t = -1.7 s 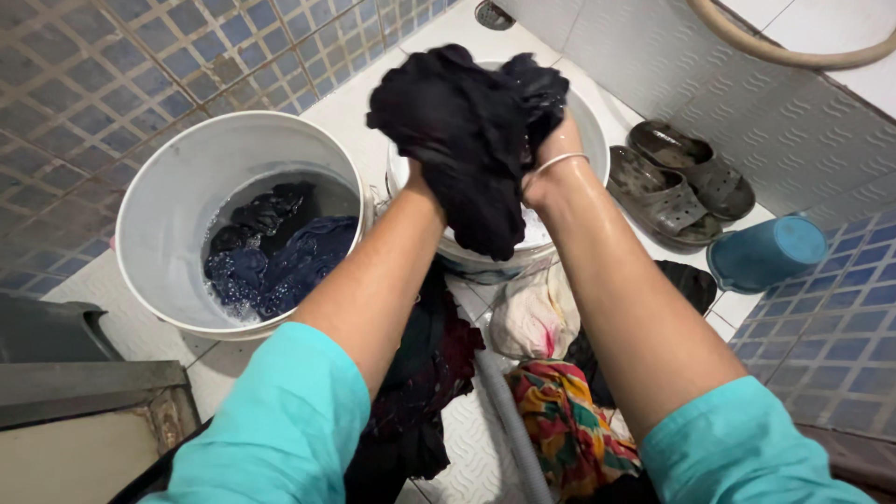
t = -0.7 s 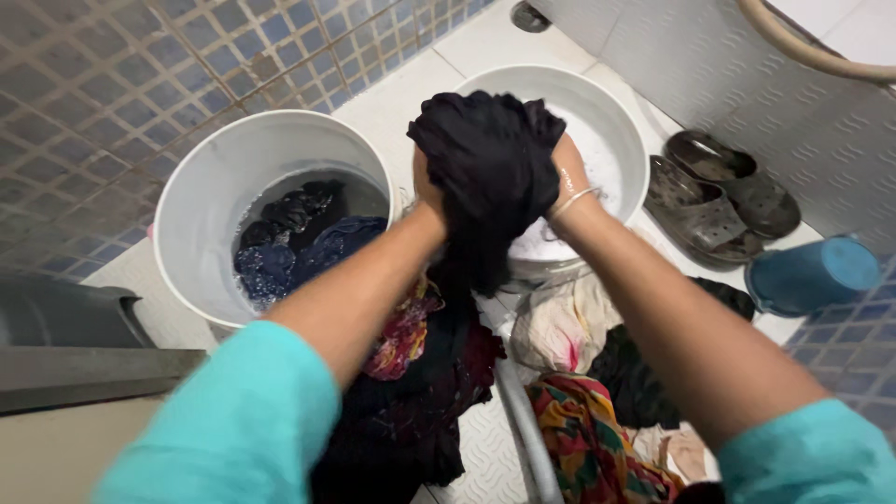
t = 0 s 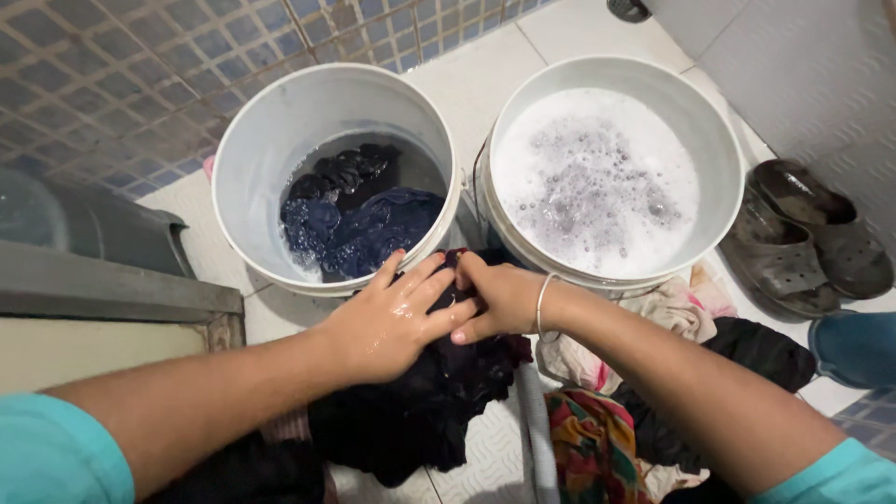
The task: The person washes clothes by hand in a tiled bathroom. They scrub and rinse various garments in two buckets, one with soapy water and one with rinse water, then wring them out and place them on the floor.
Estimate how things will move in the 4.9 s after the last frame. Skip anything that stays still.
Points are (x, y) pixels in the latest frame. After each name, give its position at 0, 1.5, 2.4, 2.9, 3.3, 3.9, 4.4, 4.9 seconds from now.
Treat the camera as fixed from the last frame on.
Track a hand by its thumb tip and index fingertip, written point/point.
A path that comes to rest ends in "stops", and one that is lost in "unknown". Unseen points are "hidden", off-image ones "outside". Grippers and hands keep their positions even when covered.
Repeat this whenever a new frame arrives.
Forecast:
black garment: (413, 385) (442, 359) stops
cream floral knit cloth: (623, 333) (620, 325) (852, 281) (677, 153) (651, 198) (673, 208) (633, 165) (652, 195)
left hand: (426, 330)/(470, 300) (578, 229)/(559, 219) (578, 236)/(561, 223) (619, 234)/(574, 104) (577, 229)/(588, 204) (582, 230)/(596, 176) (577, 225)/(583, 116) (565, 230)/(582, 206)
right hand: (459, 341)/(468, 283) (620, 324)/(673, 269) outside (663, 152)/(711, 115) (710, 229)/(753, 174) (711, 265)/(716, 234) (630, 150)/(649, 110) (708, 244)/(730, 219)

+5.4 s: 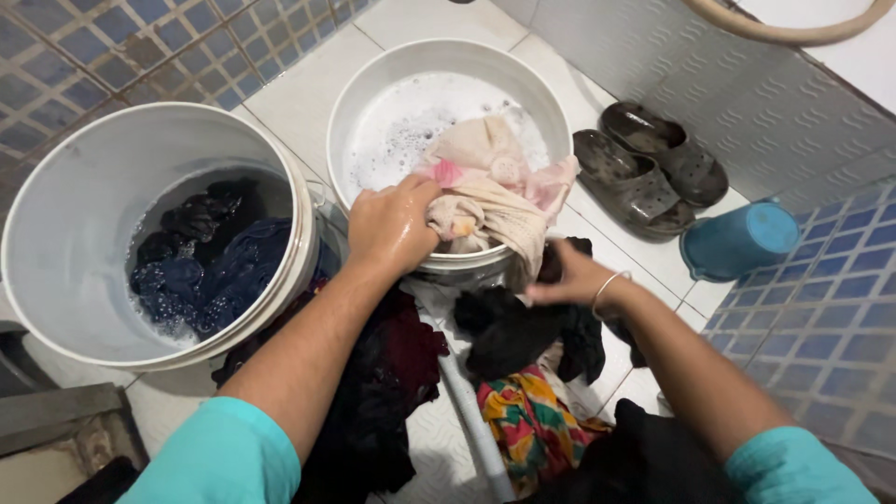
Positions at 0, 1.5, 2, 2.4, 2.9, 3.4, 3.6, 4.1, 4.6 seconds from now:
cream floral knit cloth: (493, 189) (511, 197) (493, 191) (503, 191) (478, 186) (507, 197) (501, 183) (489, 190) (491, 187)
small beige garment: (574, 392) (639, 302) (577, 314) (570, 337) stops
greenish-black garment with ties: (539, 329) (603, 316) stops
left hand: (430, 223)/(437, 202) (443, 220)/(435, 192) (448, 227)/(434, 198) (441, 225)/(440, 196) (443, 226)/(433, 202) (431, 222)/(430, 207) (439, 223)/(432, 213) (435, 225)/(430, 216) (436, 225)/(430, 221)
right hand: (531, 296)/(544, 256) (692, 269)/(713, 235) (599, 340)/(598, 342) (546, 255)/(547, 228) (508, 194)/(490, 128) (479, 233)/(466, 217) (472, 210)/(471, 204) (456, 211)/(455, 171) (468, 182)/(462, 174)

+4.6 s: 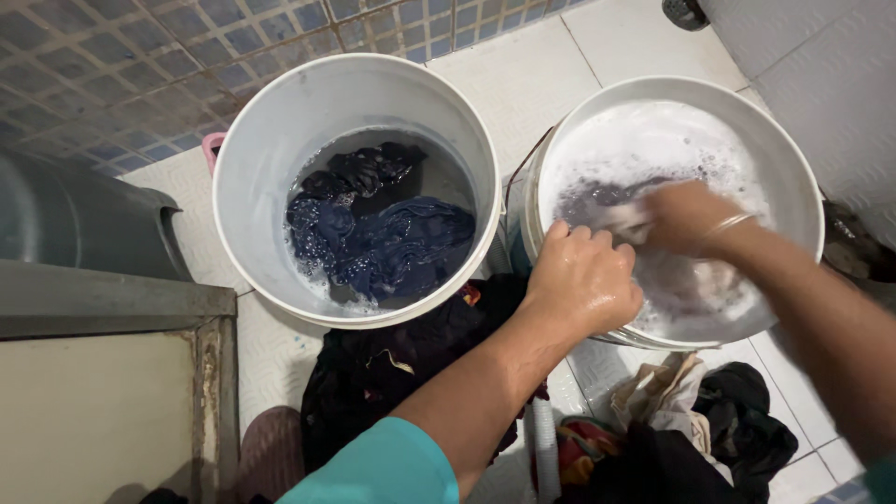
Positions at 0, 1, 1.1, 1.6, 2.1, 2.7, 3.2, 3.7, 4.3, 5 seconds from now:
cream floral knit cloth: (672, 252) (658, 231) (676, 217) (773, 188) (891, 144) (756, 187) (675, 125) (707, 200) (677, 231) (447, 408)
left hand: (624, 283)/(612, 273) (660, 305)/(617, 223) (667, 302)/(614, 189) (842, 227)/(790, 120) outside (781, 138)/(795, 102) (792, 125)/(818, 56) (755, 168)/(749, 117) (720, 204)/(720, 145) (482, 413)/(558, 388)
right hand: (649, 238)/(641, 225) (677, 193)/(692, 159) (730, 182)/(738, 154) outside (715, 262)/(740, 161) outside (720, 194)/(630, 202) outside/(795, 80) (701, 234)/(646, 193) (546, 329)/(522, 287)

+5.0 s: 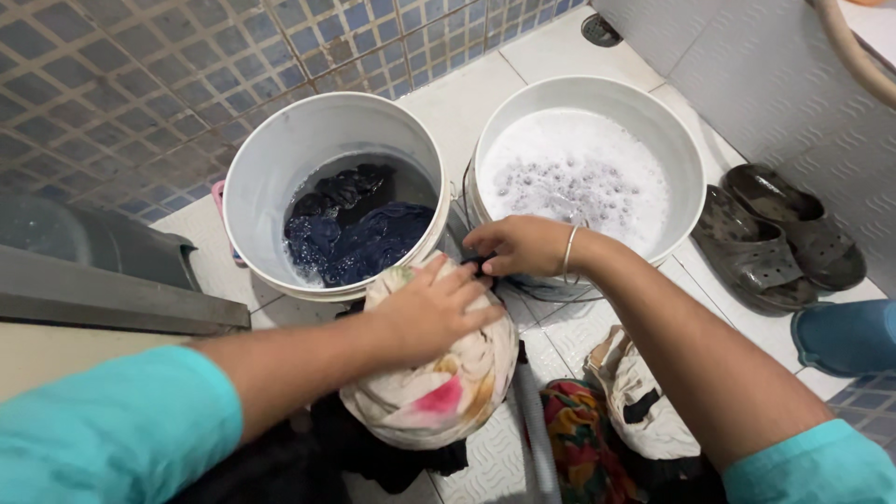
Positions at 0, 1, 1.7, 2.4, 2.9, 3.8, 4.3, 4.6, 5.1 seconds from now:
cream floral knit cloth: (431, 367) (538, 378) stops
small beige garment: (640, 395) (652, 371) (574, 240) (565, 268) (585, 256) (574, 242) (561, 207) (572, 184) (597, 134)
left hand: (445, 341)/(501, 310) (592, 288)/(592, 277) (545, 179)/(555, 175) (548, 244)/(558, 233) (562, 290)/(579, 262) (533, 197)/(529, 203) (516, 179)/(522, 155) (521, 171)/(525, 142) (560, 114)/(546, 117)
right hand: (489, 270)/(468, 243) (639, 359)/(648, 345) (591, 199)/(607, 181) (578, 252)/(576, 234) (588, 269)/(576, 253) (559, 248)/(552, 227) (539, 189)/(541, 173) (528, 238)/(531, 229) (631, 117)/(612, 100)

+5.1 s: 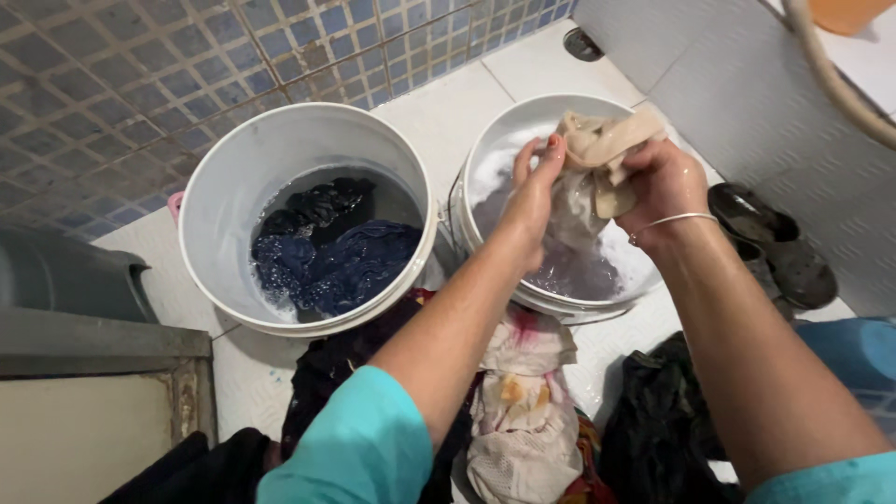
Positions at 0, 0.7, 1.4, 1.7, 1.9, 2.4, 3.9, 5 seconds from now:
small beige garment: (595, 168) (635, 163) (625, 161) (616, 173) (566, 216) (457, 312) (488, 333) (488, 333)
greenish-black garment with ties: (661, 413) (661, 413) (661, 413) (661, 413) (661, 413) (661, 413) (785, 234) (596, 240)
left hand: (557, 146)/(540, 145) (593, 125)/(597, 99) (641, 151)/(625, 150) (605, 144)/(593, 156) (561, 140)/(569, 164) (472, 367)/(509, 344) (587, 197)/(565, 154) (529, 283)/(518, 271)
right hand: (633, 154)/(612, 134) (630, 190)/(596, 201) (653, 137)/(628, 153) (616, 152)/(609, 168) (604, 167)/(587, 175) (562, 218)/(565, 208) (854, 189)/(865, 166) (596, 336)/(598, 316)

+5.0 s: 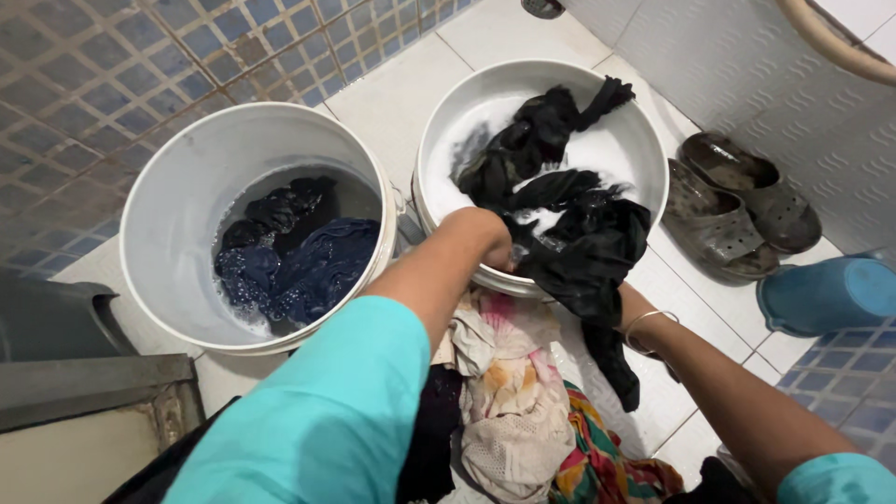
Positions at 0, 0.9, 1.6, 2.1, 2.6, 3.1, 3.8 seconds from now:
greenish-black garment with ties: (567, 217) (569, 145) (561, 112) (534, 190) (555, 224) (533, 168) (530, 194)
left hand: (499, 272)/(489, 259) (470, 198)/(475, 190) (480, 198)/(476, 198) (494, 195)/(478, 194) (482, 202)/(480, 172) (488, 204)/(479, 157) (485, 201)/(478, 171)
right hand: (578, 315)/(580, 293) (667, 40)/outside (528, 210)/(507, 188) (552, 198)/(547, 165) (532, 220)/(513, 190) (595, 186)/(575, 142) (562, 192)/(525, 176)

